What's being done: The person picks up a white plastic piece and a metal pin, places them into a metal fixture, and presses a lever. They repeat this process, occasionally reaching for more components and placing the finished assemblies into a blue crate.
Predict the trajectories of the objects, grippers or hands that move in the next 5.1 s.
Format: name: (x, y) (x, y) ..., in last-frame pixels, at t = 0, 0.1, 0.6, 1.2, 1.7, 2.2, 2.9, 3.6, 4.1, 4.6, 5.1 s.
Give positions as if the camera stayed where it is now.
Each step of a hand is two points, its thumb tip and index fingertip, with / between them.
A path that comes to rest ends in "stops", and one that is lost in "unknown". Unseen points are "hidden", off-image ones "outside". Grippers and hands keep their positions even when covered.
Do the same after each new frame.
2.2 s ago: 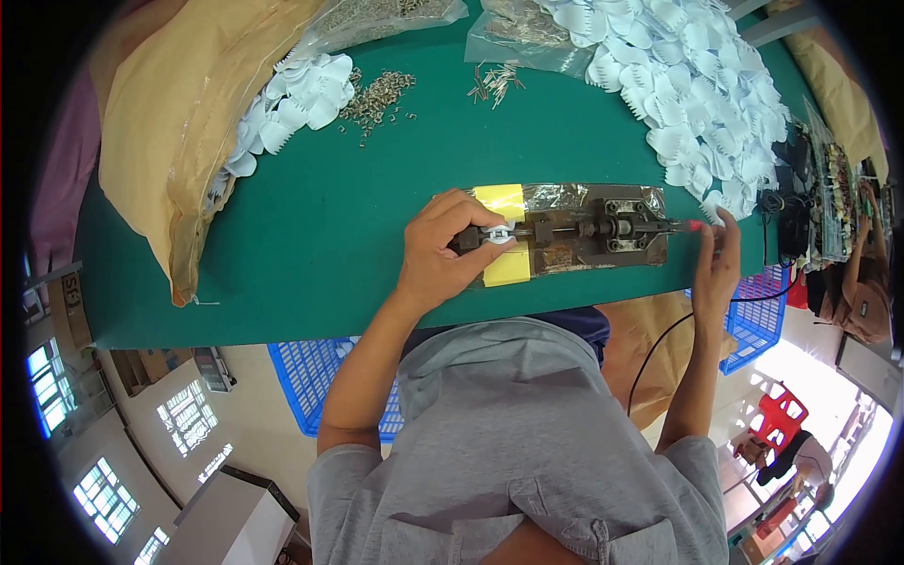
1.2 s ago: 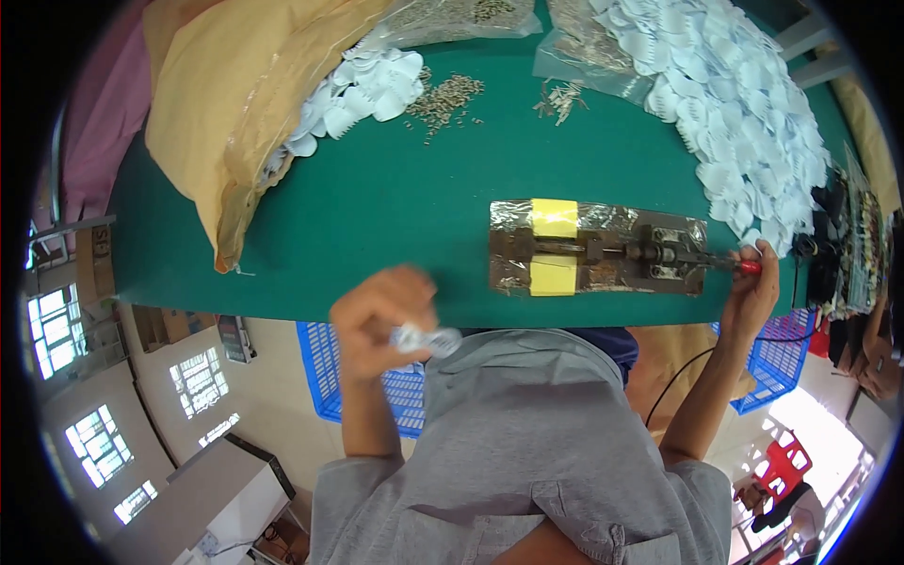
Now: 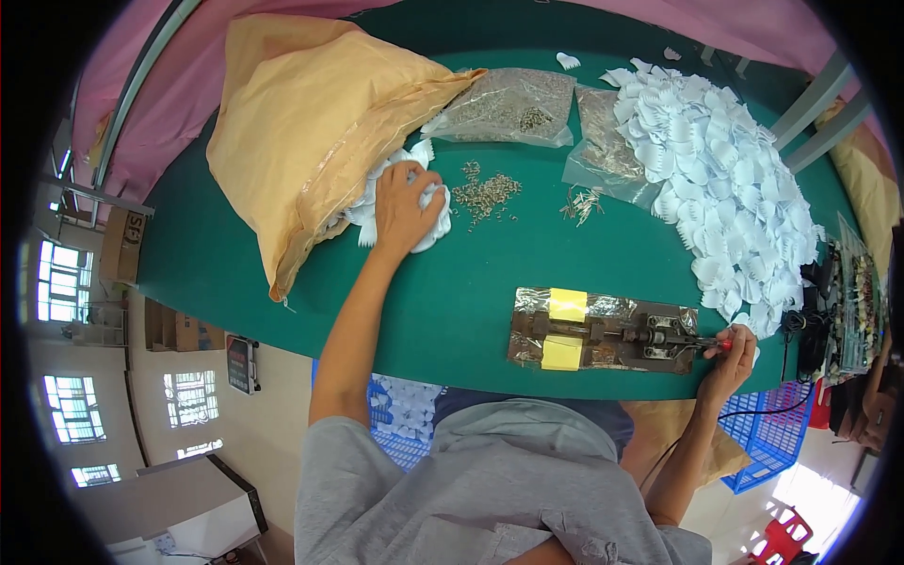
small bunch of white plastic pieces: (425, 215) (436, 233) (425, 273) stops
white toothed clip half: hidden hidden hidden (433, 183) (425, 190) (538, 362) (554, 347) (566, 340) (565, 334) stops
large bunch of white plastic pieces: hidden hidden hidden hidden (716, 232) (737, 254) (635, 254) stops
white toothed clip half: hidden hidden hidden hidden hidden hidden (596, 273) (596, 273) (599, 273) (587, 284) (571, 313)
left hand: (440, 194)/(437, 185) (446, 212)/(440, 201) (433, 151)/(427, 139) (425, 194)/(420, 188) (431, 205)/(432, 191) (535, 362)/(547, 354) (542, 352)/(553, 343) (547, 345)/(559, 332) (549, 335)/(554, 306) (556, 339)/(561, 326) (553, 332)/(549, 294)
right hand: (742, 333)/(732, 324) (743, 334)/(733, 325) (744, 333)/(735, 324) (744, 330)/(736, 321) (744, 329)/(738, 319) (705, 247)/(741, 216) (782, 324)/(797, 315) (713, 271)/(722, 258) (603, 283)/(602, 256) (607, 289)/(592, 266) (586, 314)/(579, 299)

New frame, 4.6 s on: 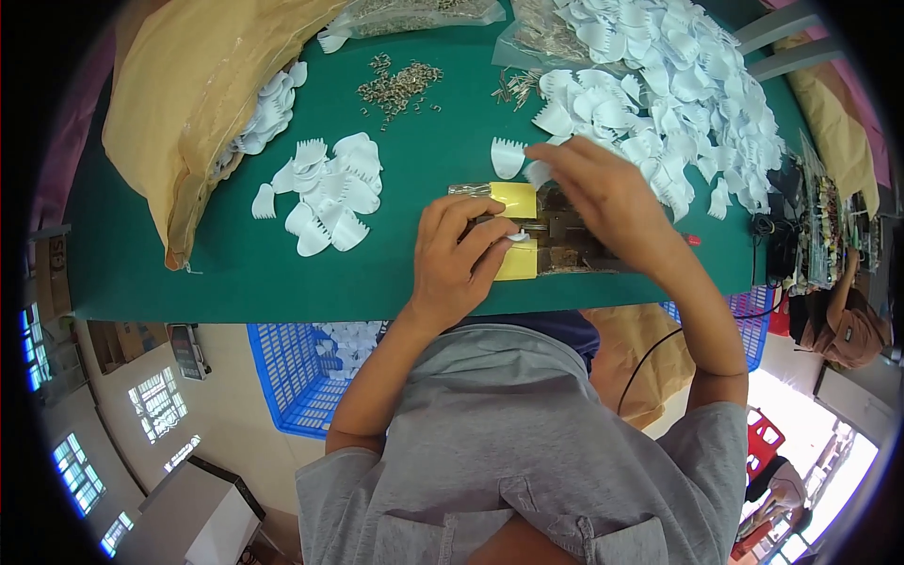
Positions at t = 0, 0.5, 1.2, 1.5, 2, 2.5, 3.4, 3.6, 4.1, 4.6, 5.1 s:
white toothed clip half: (538, 172) (520, 211) (508, 217) (508, 221) (512, 219) (513, 219) (518, 219) stops
left hand: (504, 245)/(509, 228) (499, 237)/(490, 190) (511, 246)/(500, 196) (508, 241)/(495, 186) (509, 243)/(501, 185) (506, 247)/(503, 186) (513, 246)/(503, 190) (515, 247)/(506, 192) (510, 243)/(505, 188) (509, 245)/(503, 190) (517, 244)/(509, 193)
right hand: (560, 179)/(540, 153) (538, 211)/(526, 194) (529, 230)/(521, 217) (520, 220)/(521, 212) (541, 241)/(540, 227) (534, 251)/(527, 233) (539, 106)/(535, 98) (534, 111)/(537, 106) (547, 229)/(541, 219) (548, 233)/(551, 208) (453, 113)/(453, 104)

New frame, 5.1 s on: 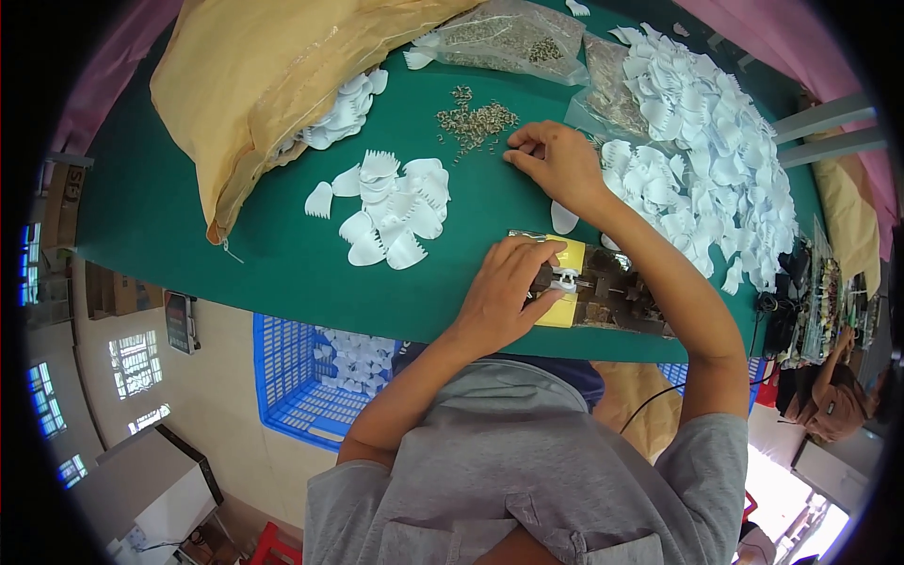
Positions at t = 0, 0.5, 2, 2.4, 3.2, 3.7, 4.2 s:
red-tipped press lever: (705, 310) (705, 310) (705, 310) (705, 310) (703, 310) (723, 313) (730, 316)
white toothed clip half: (564, 287) (562, 284) (558, 284) (559, 284) (552, 280) (543, 280) (545, 281)
white toothed clip half: (566, 273) (565, 270) (558, 273) (562, 271) (555, 271) (544, 269) (548, 271)
left hand: (555, 292)/(558, 246) (557, 292)/(559, 248) (554, 293)/(555, 262) (555, 291)/(557, 264) stops
right hand: (515, 158)/(515, 150) (519, 182)/(525, 176) (571, 278)/(573, 272) (568, 273)/(579, 251) (721, 313)/(714, 311) (754, 288)/(739, 282) (785, 302)/(760, 305)

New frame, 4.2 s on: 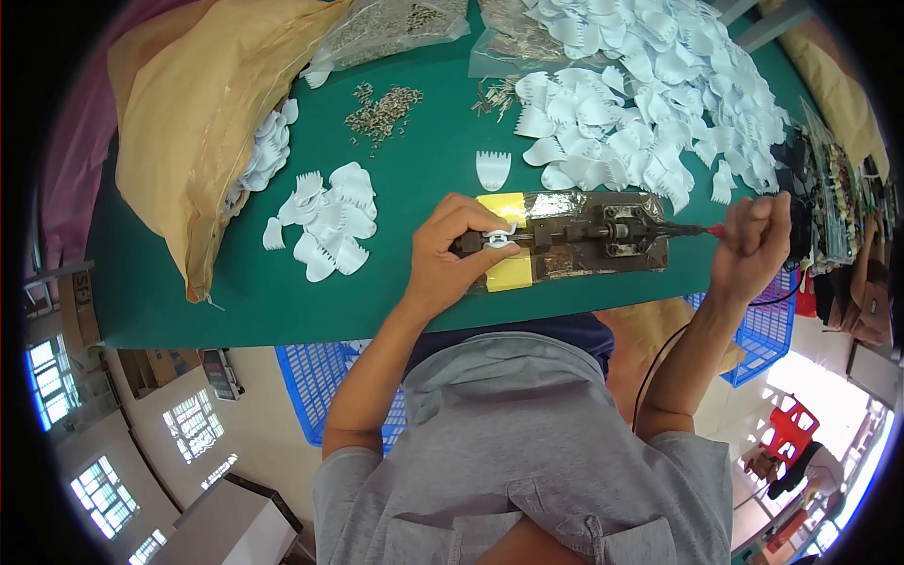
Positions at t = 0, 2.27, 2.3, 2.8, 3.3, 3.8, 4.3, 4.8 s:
red-tipped press lever: (718, 232) hidden hidden (690, 230) stops
white toothed clip half: (493, 169) (478, 153) (479, 156) (485, 221) (490, 230) (499, 228) (503, 226) (510, 228)
left hand: (508, 249)/(500, 230) (502, 255)/(489, 222) (502, 255)/(487, 220) (501, 249)/(470, 220) (500, 254)/(472, 217) (506, 255)/(492, 224) (505, 250)/(503, 235) (506, 251)/(505, 237)
right hand: (785, 201)/(753, 210) (504, 170)/(477, 163) (502, 172)/(476, 163) (506, 229)/(497, 218) (521, 232)/(515, 226) (520, 230)/(518, 223) (519, 226)/(516, 217) (510, 111)/(508, 106)

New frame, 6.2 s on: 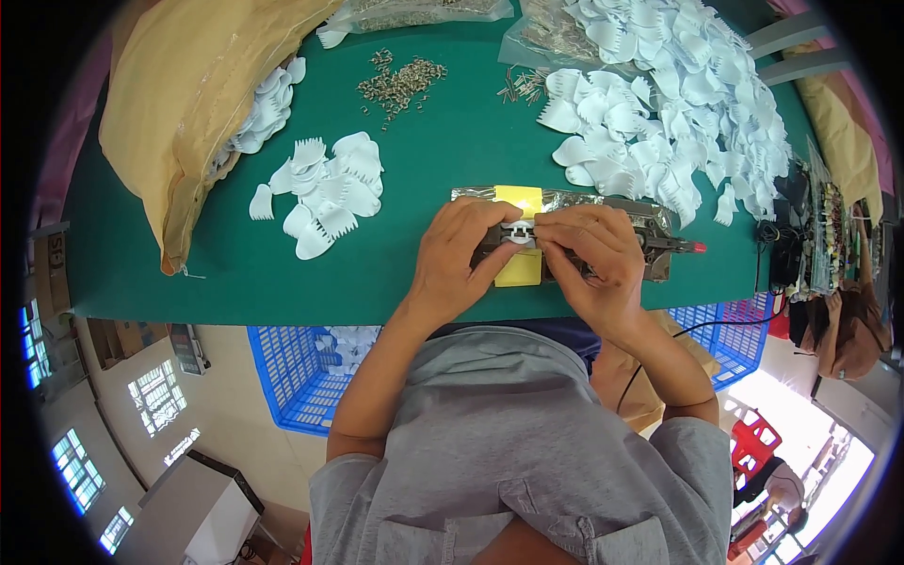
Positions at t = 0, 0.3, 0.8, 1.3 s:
right hand: (548, 245)/(546, 233) (550, 245)/(551, 224) (538, 227)/(533, 217) (451, 118)/(446, 109)

